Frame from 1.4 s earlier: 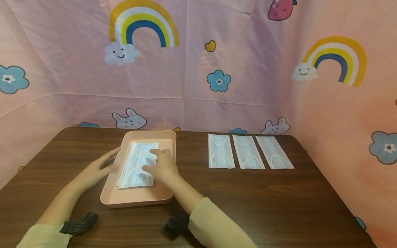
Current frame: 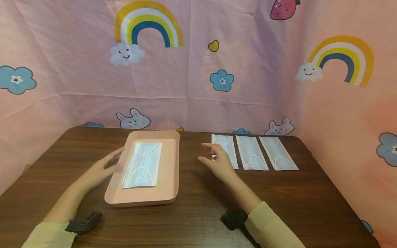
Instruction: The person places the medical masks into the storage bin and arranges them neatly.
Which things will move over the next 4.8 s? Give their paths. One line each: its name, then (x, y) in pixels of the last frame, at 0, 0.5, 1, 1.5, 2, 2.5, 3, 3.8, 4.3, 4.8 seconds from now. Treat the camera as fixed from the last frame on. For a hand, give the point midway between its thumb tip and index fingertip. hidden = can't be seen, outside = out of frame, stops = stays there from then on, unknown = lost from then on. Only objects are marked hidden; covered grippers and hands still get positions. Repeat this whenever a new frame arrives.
right hand: (194, 151) (216, 150) (237, 148) (251, 146) (267, 147) (276, 147) (278, 148) (277, 151) stops

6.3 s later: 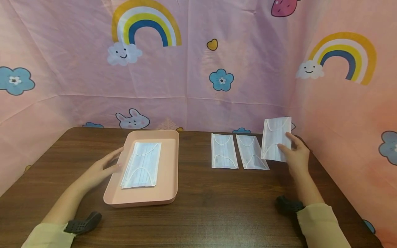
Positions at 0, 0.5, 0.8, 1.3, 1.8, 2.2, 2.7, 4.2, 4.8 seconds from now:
light blue medical mask: (277, 140) (264, 136) (255, 136) (228, 137) (201, 139) (179, 145) (160, 151) (142, 163) (142, 165)
right hand: (276, 139) (263, 136) (255, 136) (230, 138) (201, 138) (180, 144) (161, 148) (141, 157) (142, 164)

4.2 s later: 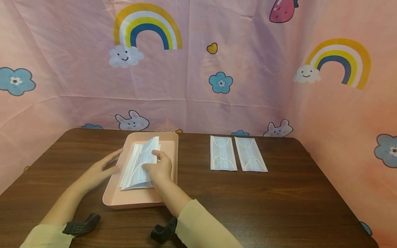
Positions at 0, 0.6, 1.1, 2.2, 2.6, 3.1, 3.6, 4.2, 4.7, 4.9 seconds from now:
right hand: (141, 158) (141, 165) (143, 168) (145, 165) (166, 165) (194, 159) (221, 152) (242, 148) (250, 149) (250, 149)

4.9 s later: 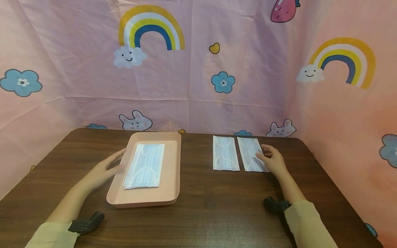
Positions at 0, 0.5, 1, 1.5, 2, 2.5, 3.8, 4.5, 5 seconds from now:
light blue medical mask: (252, 154) (252, 154) (253, 154) (254, 154) (255, 156) (255, 158) (255, 141) (234, 141) (209, 144)
right hand: (252, 149) (252, 150) (252, 150) (252, 149) (252, 152) (253, 155) (256, 141) (234, 140) (210, 142)

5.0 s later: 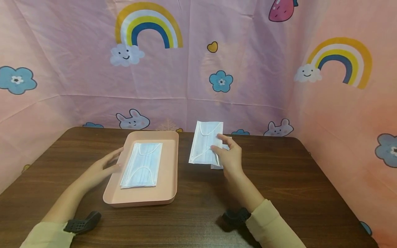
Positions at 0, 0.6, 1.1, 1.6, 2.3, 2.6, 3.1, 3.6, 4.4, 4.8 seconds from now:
light blue medical mask: (207, 143) (173, 149) (153, 155) (144, 160) (142, 165) stops
right hand: (207, 141) (174, 146) (154, 152) (147, 155) (143, 160) (144, 161) (142, 165) (142, 163) (159, 167) (180, 161)

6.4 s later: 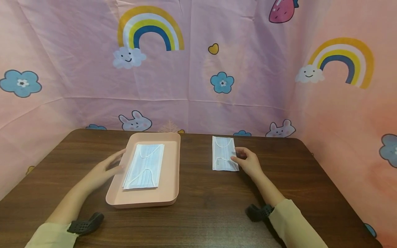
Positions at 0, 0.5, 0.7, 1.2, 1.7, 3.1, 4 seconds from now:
light blue medical mask: (225, 154) (225, 153) (225, 152) (227, 153) (228, 157) (224, 152) (210, 147)
right hand: (227, 153) (225, 151) (225, 151) (228, 150) (229, 151) (222, 148) (210, 143)

